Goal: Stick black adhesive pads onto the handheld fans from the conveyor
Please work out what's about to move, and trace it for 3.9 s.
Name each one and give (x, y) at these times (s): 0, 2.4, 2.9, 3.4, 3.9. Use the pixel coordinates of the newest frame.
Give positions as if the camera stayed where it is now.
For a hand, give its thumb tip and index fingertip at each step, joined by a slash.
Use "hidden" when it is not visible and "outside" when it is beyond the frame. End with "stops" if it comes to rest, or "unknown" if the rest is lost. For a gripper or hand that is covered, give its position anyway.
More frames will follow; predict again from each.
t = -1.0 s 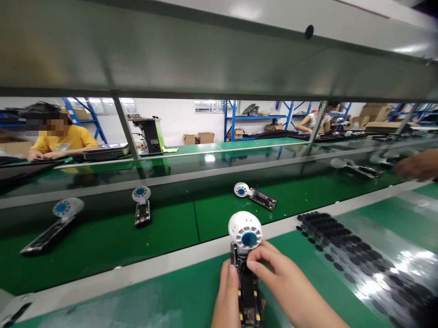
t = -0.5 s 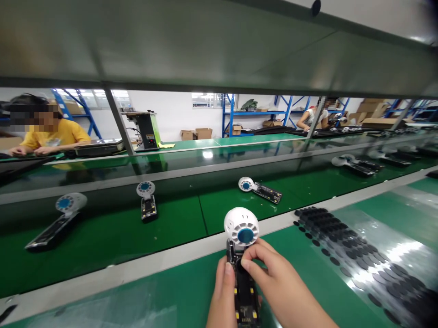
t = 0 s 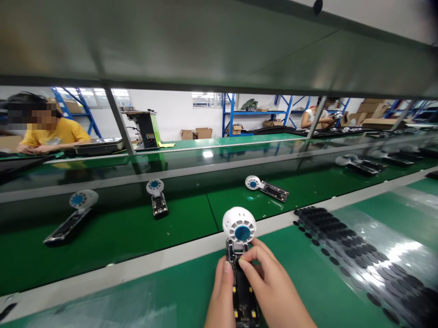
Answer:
handheld fan with white head and open handle: (242, 264) (281, 190) stops
handheld fan with white head and open handle: (157, 198) (236, 269) (241, 270) (244, 272) (245, 273)
left hand: (227, 258)/(232, 251) (222, 247)/(247, 269) (224, 250)/(239, 263) (229, 251)/(240, 261) (231, 251)/(239, 250)

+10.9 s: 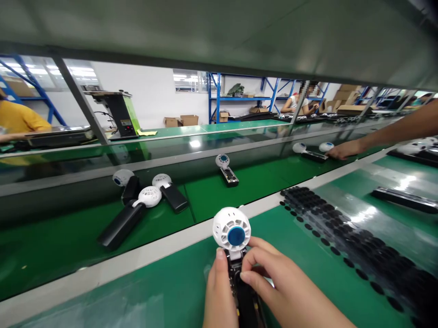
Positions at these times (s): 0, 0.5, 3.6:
handheld fan with white head and open handle: (237, 264) (238, 267) (262, 260)
left hand: (221, 248)/(235, 250) (221, 246)/(236, 248) (228, 235)/(255, 258)
right hand: (248, 272)/(250, 282) (247, 273)/(246, 283) (281, 312)/(285, 321)

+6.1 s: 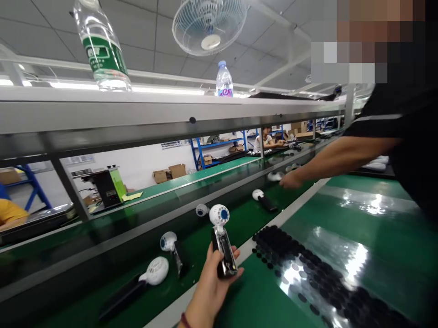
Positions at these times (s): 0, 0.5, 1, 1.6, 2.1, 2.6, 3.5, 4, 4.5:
handheld fan with white head and black handle: (223, 241) outside outside outside hidden hidden hidden outside outside
handheld fan with white head and black handle: (137, 286) (137, 286) (137, 286) (137, 286) (137, 286) (187, 242) (213, 272) (232, 294) (232, 294)
handheld fan with white head and open handle: (205, 211) (205, 211) (205, 211) (205, 211) (205, 211) (229, 198) (234, 246) (203, 326) outside
left hand: (221, 247)/(217, 239) (207, 313)/(232, 325) (210, 315)/outside (211, 318)/outside unknown

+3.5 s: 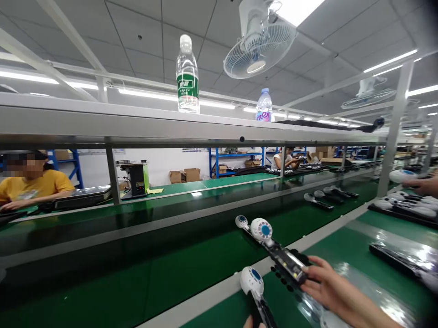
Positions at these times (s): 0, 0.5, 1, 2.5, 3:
handheld fan with white head and black handle: (242, 274) (260, 298) stops
handheld fan with white head and open handle: (277, 251) (249, 308) outside outside outside

